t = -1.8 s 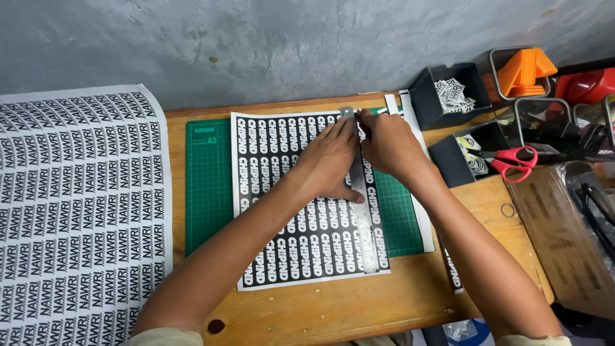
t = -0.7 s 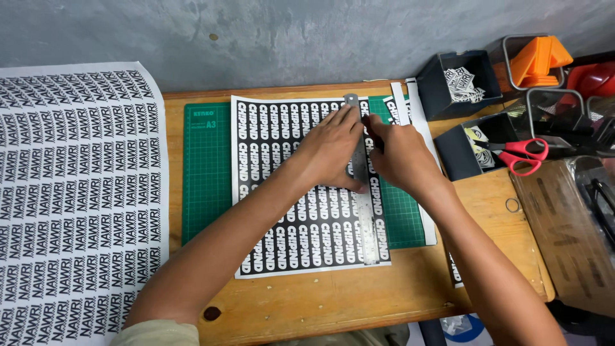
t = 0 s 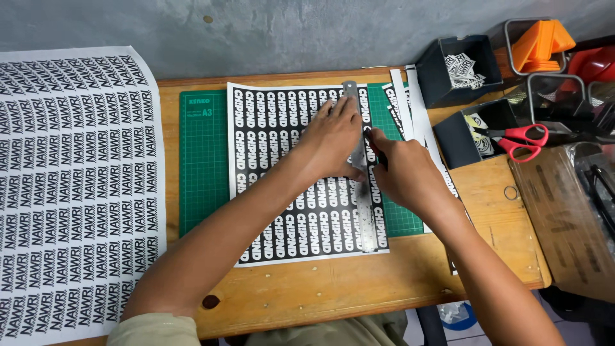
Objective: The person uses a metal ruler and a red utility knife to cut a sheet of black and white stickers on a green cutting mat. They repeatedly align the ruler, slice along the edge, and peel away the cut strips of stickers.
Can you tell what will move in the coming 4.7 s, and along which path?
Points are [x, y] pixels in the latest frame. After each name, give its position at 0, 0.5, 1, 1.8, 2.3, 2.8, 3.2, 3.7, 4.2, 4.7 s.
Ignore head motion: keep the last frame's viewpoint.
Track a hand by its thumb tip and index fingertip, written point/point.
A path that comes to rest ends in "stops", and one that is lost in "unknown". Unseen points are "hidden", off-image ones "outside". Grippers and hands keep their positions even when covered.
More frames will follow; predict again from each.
red utility knife: [379, 155] [379, 170] [380, 188] [380, 213] [380, 231] [383, 246] [382, 251] [383, 255] [417, 206] [389, 123]
left hand: [362, 182]/[356, 119] [360, 186]/[358, 145] [359, 184]/[359, 151] [358, 196]/[363, 163] [363, 217]/[361, 173] [366, 227]/[361, 173] [370, 230]/[362, 165] [370, 231]/[364, 163] [371, 233]/[362, 165] [351, 178]/[348, 135]
right hand: [383, 166]/[374, 139] [382, 183]/[374, 150] [385, 200]/[376, 164] [390, 232]/[379, 190] [392, 259]/[382, 213] [395, 271]/[382, 226] [396, 281]/[384, 229] [394, 285]/[387, 237] [414, 229]/[419, 195] [369, 149]/[389, 121]

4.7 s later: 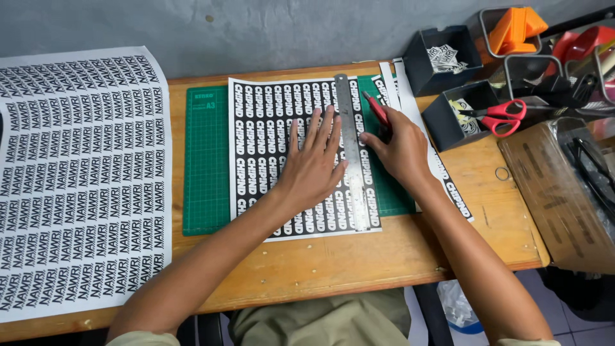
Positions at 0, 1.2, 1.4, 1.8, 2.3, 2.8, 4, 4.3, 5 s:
metal ruler: [352, 152] [352, 152] [352, 152] [352, 152] [352, 152] [350, 136] stops
red utility knife: [380, 111] [371, 116] [372, 116] [370, 114] [369, 110] [368, 112] [395, 187] stops
black and white CHPND sticker sheet: [303, 158] [301, 158] [300, 158] [298, 151] [298, 144] [296, 139] stops
left hand: [343, 160]/[340, 120] [245, 88]/[214, 65] [245, 87]/[222, 67] [238, 78]/[230, 66] [244, 73]/[227, 67] [362, 204]/[354, 146] [364, 205]/[356, 153] [365, 205]/[356, 152] [367, 210]/[362, 154]
right hand: [362, 136]/[380, 110] [362, 131]/[376, 112] [362, 131]/[375, 113] [358, 126]/[377, 114] [359, 119]/[379, 111] [360, 121]/[375, 111] [386, 200]/[394, 166] stops

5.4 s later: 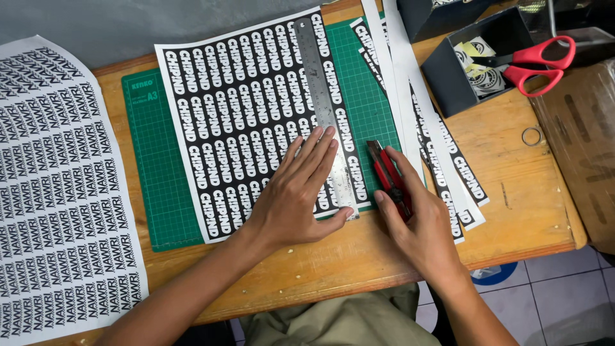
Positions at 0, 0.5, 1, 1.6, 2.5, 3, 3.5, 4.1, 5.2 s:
metal ruler: [325, 116] [326, 116] [325, 116] [327, 116] [328, 116] [326, 117] [319, 120] [315, 122] [313, 125]
red utility knife: [388, 177] [389, 177] [388, 177] [390, 176] [392, 177] [390, 198] [363, 222] [356, 226] [381, 108]
left hand: [353, 210]/[340, 143] [355, 211]/[340, 143] [355, 211]/[340, 144] [354, 213]/[340, 145] [354, 211]/[340, 144] [356, 208]/[341, 141] [354, 208]/[337, 144] [354, 210]/[336, 144] [337, 161]/[321, 127]
right hand: [378, 196]/[389, 149] [376, 194]/[387, 146] [378, 196]/[389, 149] [378, 195]/[390, 149] [379, 195]/[390, 149] [383, 213]/[389, 166] [375, 237]/[368, 191] [381, 242]/[366, 193] [390, 122]/[400, 98]

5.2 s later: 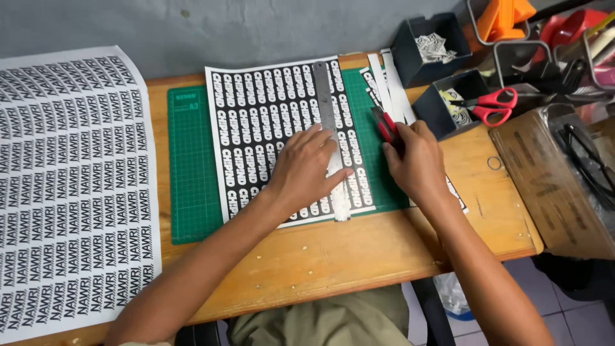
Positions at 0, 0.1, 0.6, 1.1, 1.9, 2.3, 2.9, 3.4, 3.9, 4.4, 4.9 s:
metal ruler: [332, 139] [332, 137] [322, 139] [321, 137] [317, 154] [327, 168] stops
red utility knife: [387, 129] [386, 116] [384, 109] stops
black and white CHPND sticker sheet: [289, 144] [290, 140] [290, 147] [290, 143] [284, 149] [283, 161] [285, 164] [278, 162] stops
left hand: [348, 172]/[335, 144] [342, 160]/[338, 124] [327, 154]/[324, 106] [328, 153]/[332, 108] [322, 171]/[331, 116] [338, 183]/[330, 107] [340, 189]/[329, 104] stops
right hand: [387, 148]/[394, 130] [386, 137]/[394, 115] [348, 116]/[353, 88] [345, 117]/[365, 75] [348, 121]/[355, 82] [346, 114]/[357, 77] [346, 109]/[353, 62] [340, 101]/[350, 58] [349, 117]/[353, 70] [359, 145]/[340, 92] [337, 113]/[353, 74]

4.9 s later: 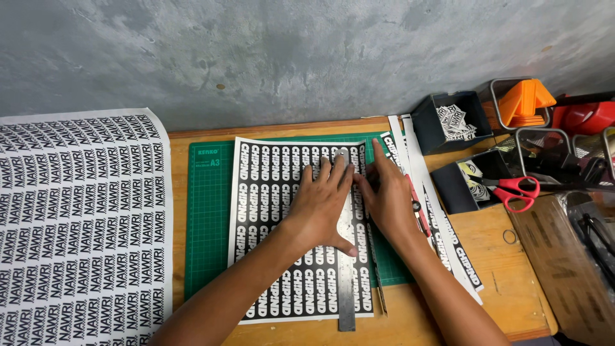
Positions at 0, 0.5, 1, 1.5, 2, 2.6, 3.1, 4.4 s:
left hand: [358, 259]/[350, 168] [358, 260]/[354, 168] [358, 258]/[353, 168] [358, 259]/[353, 168] [363, 254]/[354, 166] [358, 197]/[350, 151] [356, 196]/[352, 146] [353, 195]/[350, 146]
right hand: [357, 176]/[376, 141] [362, 170]/[382, 134] [364, 169]/[383, 134] [367, 171]/[391, 133] [368, 150]/[389, 120] [364, 143]/[369, 126] stops

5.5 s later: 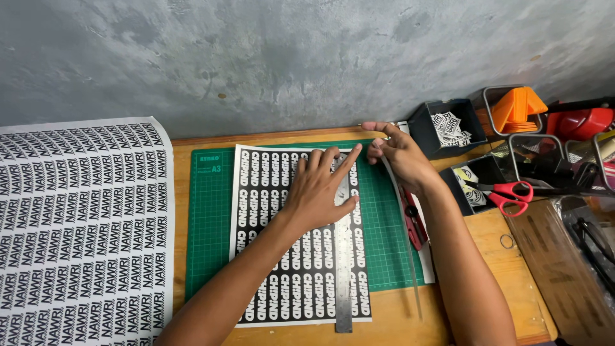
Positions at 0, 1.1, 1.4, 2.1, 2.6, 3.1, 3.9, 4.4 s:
metal ruler: [343, 239] [343, 239] [343, 239] [343, 239] [341, 239] [356, 226] stops
red utility knife: [411, 214] [411, 214] [415, 210] [417, 194] [416, 196] [394, 218] stops
narrow CHPND sticker strip: [405, 226] [375, 233] [375, 233] [375, 233] [417, 257] [407, 204] stops
left hand: [354, 199]/[358, 144] [359, 201]/[357, 161] [374, 209]/[366, 162] [366, 208]/[372, 164] [349, 211]/[349, 169] [357, 202]/[351, 161] [359, 211]/[351, 161] [357, 210]/[351, 159]
right hand: [377, 140]/[366, 125] [399, 161]/[396, 144] [399, 207]/[409, 182] [385, 195]/[395, 179] [389, 200]/[393, 181] [361, 225]/[360, 194] [355, 225]/[356, 195] [355, 224]/[357, 194]

